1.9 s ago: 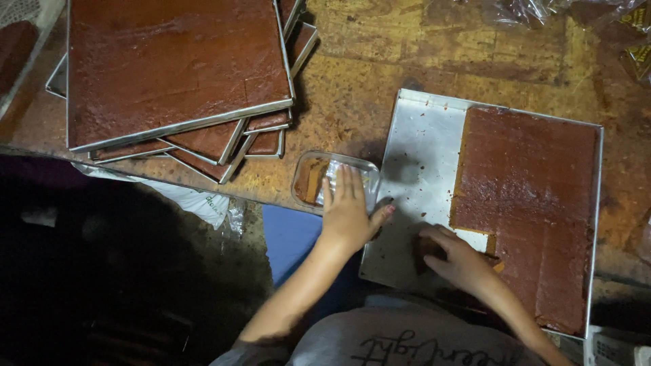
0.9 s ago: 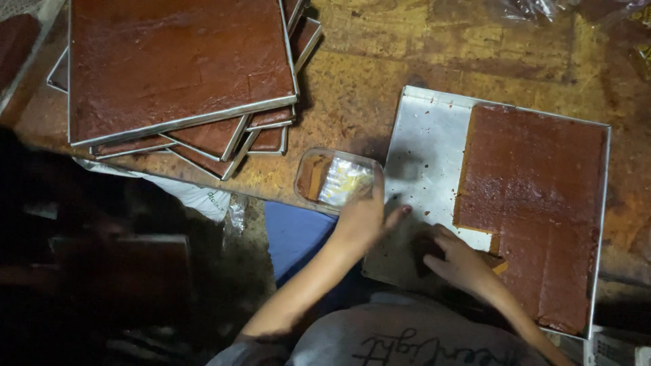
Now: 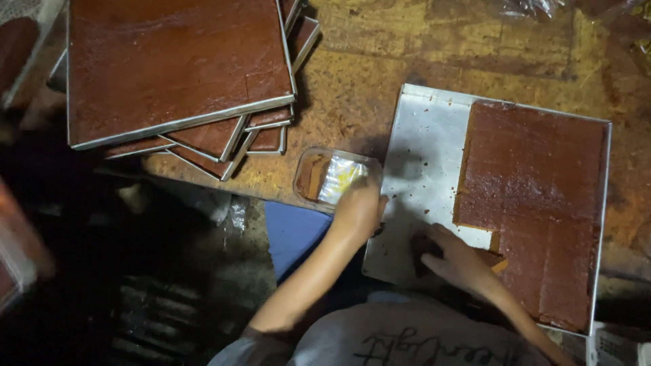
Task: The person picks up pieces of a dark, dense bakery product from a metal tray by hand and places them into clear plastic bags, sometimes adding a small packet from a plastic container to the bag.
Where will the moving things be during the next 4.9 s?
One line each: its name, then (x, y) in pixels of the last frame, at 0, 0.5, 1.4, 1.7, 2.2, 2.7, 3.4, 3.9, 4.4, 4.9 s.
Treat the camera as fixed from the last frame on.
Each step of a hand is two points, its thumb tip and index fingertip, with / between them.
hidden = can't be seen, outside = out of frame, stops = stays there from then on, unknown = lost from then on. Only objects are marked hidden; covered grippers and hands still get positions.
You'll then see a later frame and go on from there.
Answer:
metal tray full of brown cake: hidden hidden (139, 43) (139, 43) (139, 43) (139, 43) (139, 43) (138, 40) (202, 122) (202, 122)
brown cake piece: (425, 249) (425, 248) (441, 220) (402, 203) (504, 79) hidden hidden hidden hidden hidden
clear bag with yellow logo: hidden (350, 179) (353, 180) (388, 196) (489, 98) hidden hidden hidden hidden hidden
brown cake piece: hidden hidden hidden hidden (472, 206) (475, 198) (420, 185) hidden hidden hidden
clear bag with yellow logo: hidden hidden hidden hidden (342, 178) (350, 177) (419, 192) hidden hidden hidden
brown cake piece: hidden hidden hidden hidden hidden hidden hidden (449, 212) (449, 224) (449, 194)
left hand: (390, 202)/(375, 179) (385, 195)/(380, 183) (373, 207)/(371, 211) (387, 227)/(400, 188) (374, 202)/(373, 176) (367, 198)/(369, 192) (397, 208)/(404, 200) (221, 112)/(204, 123) (380, 196)/(377, 196) (370, 190)/(372, 182)
right hand: (426, 257)/(424, 232) (418, 252)/(416, 231) (442, 237)/(439, 221) (436, 223)/(416, 209) (491, 179)/(492, 147) (483, 202)/(483, 174) (451, 201)/(441, 199) (459, 217)/(462, 186) (447, 243)/(446, 200) (444, 204)/(450, 185)

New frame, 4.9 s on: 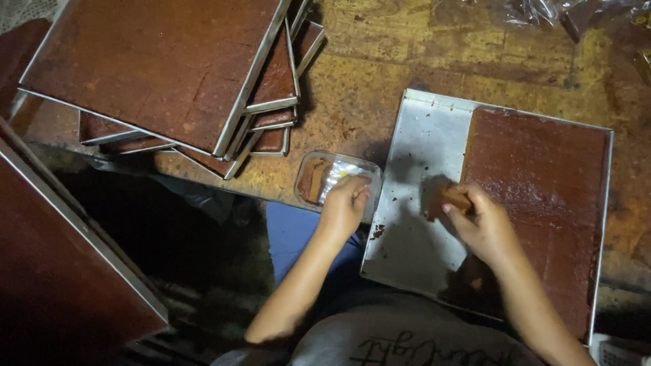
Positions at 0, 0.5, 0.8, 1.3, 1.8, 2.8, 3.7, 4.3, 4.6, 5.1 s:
brown cake piece: (448, 199) (415, 181) hidden hidden hidden hidden hidden hidden hidden hidden
clear bag with yellow logo: (344, 180) (414, 188) hidden hidden hidden hidden hidden hidden hidden hidden
brown cake piece: hidden hidden (480, 180) (490, 181) (461, 222) (458, 219) (478, 207) (470, 208) hidden hidden
clear bag with yellow logo: hidden hidden hidden (355, 178) (346, 178) (404, 219) (418, 220) (458, 227) hidden hidden
brown cake piece: hidden hidden hidden hidden hidden hidden (474, 235) (473, 218) (472, 210) (444, 219)
clear bag with yellow logo: hidden hidden hidden hidden hidden hidden hidden hidden (399, 214) (426, 213)
left hand: (369, 194)/(371, 186) (421, 240)/(438, 219) (366, 203)/(375, 192) (370, 194)/(348, 175) (363, 196)/(364, 193) (415, 256)/(423, 254) (410, 251)/(427, 234) (445, 241)/(455, 232) (420, 238)/(425, 228) (428, 222)/(442, 209)
right hand: (442, 209)/(449, 191) (415, 207)/(430, 161) (467, 194)/(450, 162) (512, 196)/(514, 168) (466, 226)/(482, 217) (463, 229)/(481, 229) (491, 215)/(493, 207) (506, 222)/(486, 221) (448, 221)/(474, 197) (457, 247)/(455, 233)

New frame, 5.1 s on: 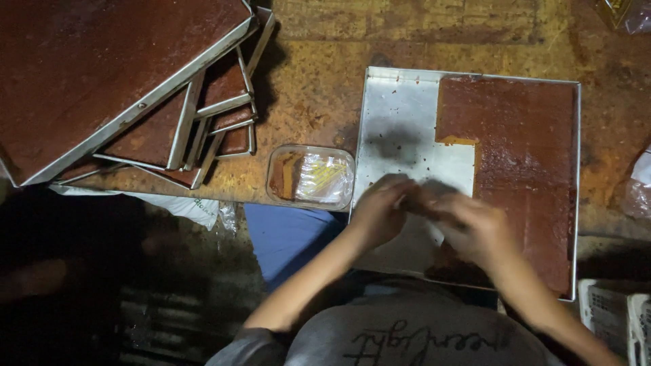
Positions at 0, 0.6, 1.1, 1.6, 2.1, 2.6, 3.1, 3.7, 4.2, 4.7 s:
brown cake piece: (458, 124) (456, 122) (451, 123) (439, 166) (403, 190) hidden hidden hidden hidden hidden
brown cake piece: hidden hidden hidden hidden (443, 174) (434, 175) (419, 178) hidden hidden hidden
clear bag with yellow logo: hidden (375, 198) (380, 201) (379, 207) (386, 181) hidden hidden hidden hidden hidden
clear bag with yellow logo: hidden hidden hidden hidden hidden (320, 175) (318, 174) (442, 19) hidden hidden
brown cake piece: hidden hidden hidden (453, 96) (453, 96) (453, 96) (453, 96) (453, 96) (457, 94) (472, 93)
left hand: (405, 204)/(417, 190) (402, 216)/(410, 203) (390, 216)/(406, 200) (390, 226)/(403, 210) (395, 196)/(403, 172) (359, 195)/(353, 191) (340, 196)/(348, 171) (418, 234)/(415, 204) (418, 227)/(403, 202) (379, 211)/(388, 198)
right hand: (437, 226)/(433, 212) (427, 149)/(432, 124) (455, 137)/(436, 122) (449, 168)/(463, 162) (415, 216)/(396, 180) (448, 167)/(438, 137) (423, 191)/(429, 168) (468, 102)/(465, 74) (469, 114)/(468, 100) (478, 103)/(482, 83)

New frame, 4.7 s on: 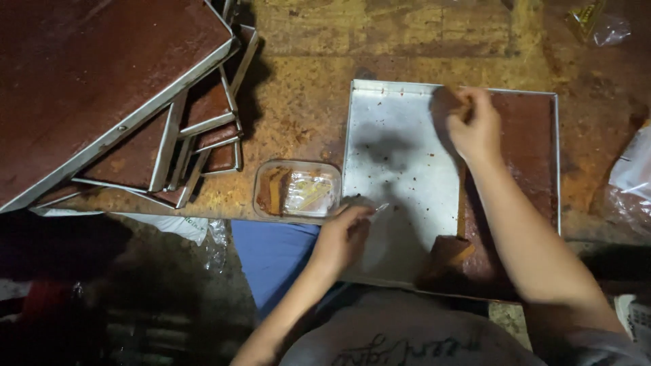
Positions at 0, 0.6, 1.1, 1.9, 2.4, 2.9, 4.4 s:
brown cake piece: (453, 104) (384, 204) hidden hidden hidden hidden hidden
clear bag with yellow logo: (366, 211) (369, 192) hidden hidden hidden hidden hidden
brown cake piece: hidden (413, 212) (413, 212) (380, 199) hidden hidden hidden
clear bag with yellow logo: hidden (307, 193) (309, 188) (370, 192) hidden hidden hidden
left hand: (366, 223)/(374, 210) (376, 218)/(378, 190) (325, 227)/(334, 218) (378, 230)/(394, 207) (364, 213)/(375, 200) (322, 202)/(331, 188) (319, 203)/(326, 200)
right hand: (459, 114)/(461, 94) (394, 224)/(363, 197) (480, 156)/(481, 135) (400, 204)/(403, 194) (588, 195)/(623, 167) outside outside

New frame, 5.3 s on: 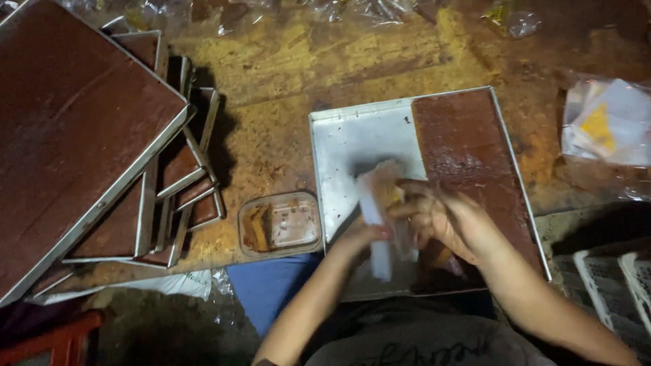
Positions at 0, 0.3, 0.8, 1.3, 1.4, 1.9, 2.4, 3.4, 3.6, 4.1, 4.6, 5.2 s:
stack of clear bags with yellow logo: (387, 219) (377, 254) (399, 271) (447, 235) hidden hidden hidden (362, 243) (328, 235) (298, 224) (291, 229) (300, 232)
left hand: (394, 238)/(393, 211) (363, 246)/(383, 244) (407, 289)/(405, 269) (443, 263)/(432, 227) (420, 257)/(421, 241) (409, 261)/(415, 249) (412, 266)/(421, 258) (367, 239)/(369, 225) (315, 248)/(337, 225) (291, 227)/(311, 207) (283, 224)/(306, 205) (303, 236)/(311, 215)
right hand: (431, 187)/(405, 203) (382, 206)/(372, 178) (392, 235)/(375, 227) (437, 233)/(447, 218) (478, 226)/(487, 216) (601, 141)/(611, 142) (637, 137)/(643, 136) (324, 202)/(318, 175) (368, 176)/(350, 170) (345, 262)/(334, 200) (340, 251)/(326, 240) (336, 230)/(353, 193)

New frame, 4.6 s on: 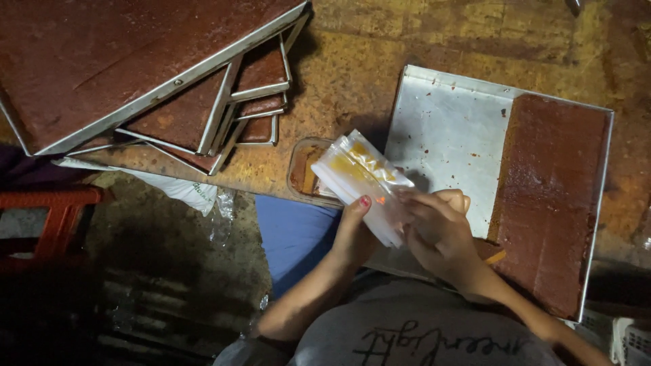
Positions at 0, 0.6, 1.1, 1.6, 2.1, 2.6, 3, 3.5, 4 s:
stack of clear bags with yellow logo: (366, 187) (373, 193) (375, 176) (362, 171) (353, 172) stops
brown cake piece: hidden hidden hidden hidden (532, 283) (532, 283) (445, 219) (459, 178) (462, 182)
left hand: (370, 180)/(384, 167) (382, 200)/(384, 180) (372, 195)/(322, 146) (357, 182)/(363, 169) (350, 181)/(356, 166) (360, 189)/(362, 176) (359, 186)/(359, 181) (356, 183)/(358, 182) (357, 187)/(377, 176)
right hand: (403, 227)/(397, 211) (407, 205)/(440, 174) (397, 182)/(399, 171) (382, 166)/(394, 145) (553, 308)/(545, 298) (561, 312)/(551, 301) (484, 278)/(478, 246) (400, 176)/(397, 155) (424, 162)/(418, 151)

